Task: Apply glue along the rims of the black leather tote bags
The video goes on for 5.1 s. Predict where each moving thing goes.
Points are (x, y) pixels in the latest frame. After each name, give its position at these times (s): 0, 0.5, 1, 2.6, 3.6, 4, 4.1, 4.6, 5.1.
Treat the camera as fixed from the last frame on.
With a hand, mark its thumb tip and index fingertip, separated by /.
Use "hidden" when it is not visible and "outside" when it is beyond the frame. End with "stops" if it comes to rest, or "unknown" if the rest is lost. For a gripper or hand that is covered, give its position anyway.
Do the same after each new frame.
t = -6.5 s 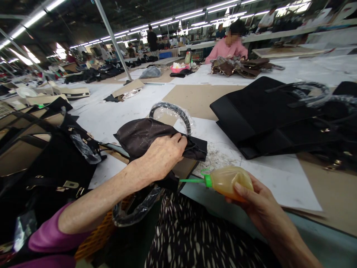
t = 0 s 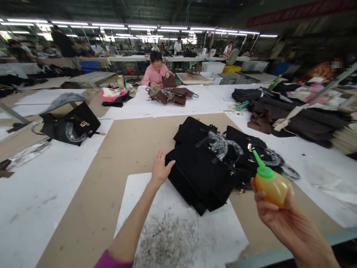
yellow glue bottle with green nozzle: (273, 187) (318, 206) (254, 183) (123, 187) (192, 179) (143, 191) (134, 205) (146, 186) (146, 191)
black leather tote bag: (202, 173) (205, 176) (149, 180) hidden (142, 213) (139, 213) (136, 219) (130, 231) (145, 217)
left hand: (174, 161)/(169, 154) (193, 176)/(192, 173) (152, 208)/(159, 204) unknown
right hand: (283, 191)/(263, 177) (343, 218)/(301, 188) (268, 197)/(242, 173) (129, 183)/(124, 182) (198, 179)/(186, 169) (151, 188)/(143, 184) (138, 199)/(135, 194) (149, 184)/(146, 178) (149, 188)/(148, 182)

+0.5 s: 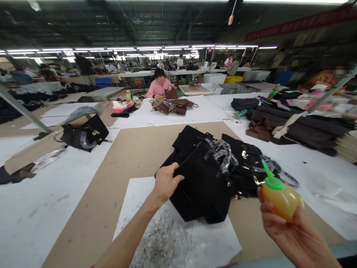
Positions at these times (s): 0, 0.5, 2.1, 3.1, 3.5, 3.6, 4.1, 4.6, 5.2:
yellow glue bottle with green nozzle: (282, 199) (228, 180) (123, 181) (179, 177) (137, 183) (130, 195) (141, 181) (140, 185) (144, 183)
black leather tote bag: (200, 181) (148, 183) hidden (141, 215) (137, 214) (134, 219) (128, 230) (143, 219) (149, 222)
left hand: (181, 176)/(181, 173) (145, 200)/(152, 198) unknown
right hand: (292, 205)/(274, 186) (233, 188)/(223, 173) (127, 177)/(124, 178) (181, 175)/(176, 170) (143, 179)/(138, 179) (133, 189)/(132, 188) (142, 178)/(142, 176) (143, 182)/(143, 178) (144, 180)/(145, 174)

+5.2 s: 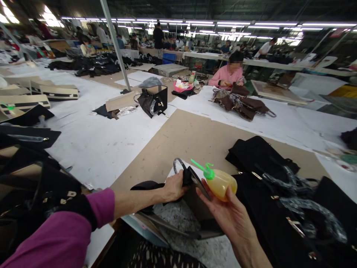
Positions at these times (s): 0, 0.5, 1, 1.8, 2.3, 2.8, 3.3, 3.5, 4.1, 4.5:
yellow glue bottle with green nozzle: (221, 185) (218, 188) (247, 192) (235, 207) outside outside outside outside outside outside
black leather tote bag: (181, 204) (180, 205) (182, 203) (179, 210) (183, 233) (182, 233) (183, 230) stops
right hand: (229, 185)/(219, 174) (226, 187)/(218, 178) (257, 193)/(243, 182) (242, 212)/(231, 198) outside/(312, 260) outside outside outside outside outside

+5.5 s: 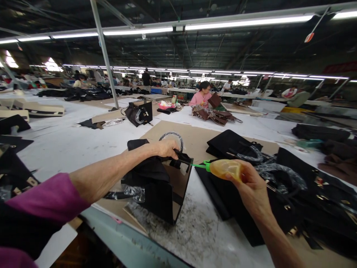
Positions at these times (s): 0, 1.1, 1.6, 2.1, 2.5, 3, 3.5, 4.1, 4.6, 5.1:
yellow glue bottle with green nozzle: (225, 170) (218, 183) (211, 195) (210, 206) (208, 213) (206, 227) (204, 241) outside outside outside
black leather tote bag: (157, 181) (157, 181) (156, 185) (144, 209) (140, 217) (135, 223) (132, 229) stops
left hand: (176, 159)/(175, 159) (176, 161)/(175, 161) (174, 166)/(173, 166) (168, 179)/(168, 177) (165, 182)/(165, 179) (163, 188)/(163, 185) (159, 194)/(162, 189) (161, 192)/(161, 189) (161, 191)/(161, 190) (161, 191)/(164, 187)
right hand: (228, 172)/(231, 162) (219, 186)/(222, 178) (211, 197)/(214, 187) (210, 206)/(212, 198) (209, 213)/(211, 205) (208, 226)/(210, 217) (205, 239)/(206, 228) outside/(196, 256) outside outside

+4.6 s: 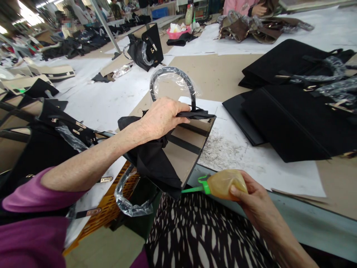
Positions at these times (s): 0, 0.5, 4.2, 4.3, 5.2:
yellow glue bottle with green nozzle: (226, 185) (231, 189) (328, 20) (330, 16) (317, 43)
black leather tote bag: (166, 149) (167, 150) (205, 117) (205, 117) (212, 122)
left hand: (188, 119)/(187, 120) (188, 119)/(190, 116) (203, 106)/(203, 101) (203, 106)/(201, 100) (184, 96)/(181, 95)
right hand: (231, 185)/(227, 176) (232, 193)/(236, 181) unknown

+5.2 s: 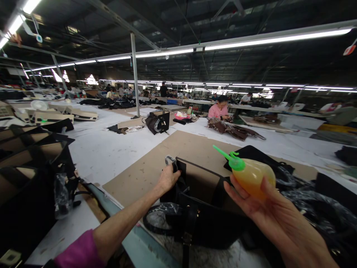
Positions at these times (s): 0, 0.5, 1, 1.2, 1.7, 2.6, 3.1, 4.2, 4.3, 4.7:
yellow glue bottle with green nozzle: (252, 177) (260, 178) (284, 214) (277, 208) (273, 196) (266, 203) (254, 214) (235, 236) (232, 240) (228, 246)
black leather tote bag: (202, 205) (199, 197) (175, 194) (178, 197) (179, 198) (178, 198) (178, 197) (178, 192) (178, 192) (178, 189)
left hand: (180, 171)/(178, 169) (180, 157)/(182, 157) (200, 168)/(201, 168) (205, 178)/(206, 178) (207, 178)/(207, 176) (206, 177)/(206, 175) (206, 179)/(205, 175) (203, 179)/(203, 175) (203, 179)/(203, 175) (201, 176)/(201, 173)
right hand: (260, 174)/(249, 166) (268, 178)/(254, 169) (287, 216)/(285, 198) (285, 215)/(288, 199) (277, 199)/(284, 189) (268, 206)/(275, 196) (257, 216)/(263, 207) (237, 239)/(242, 228) (233, 244)/(238, 231) (231, 246)/(233, 236)

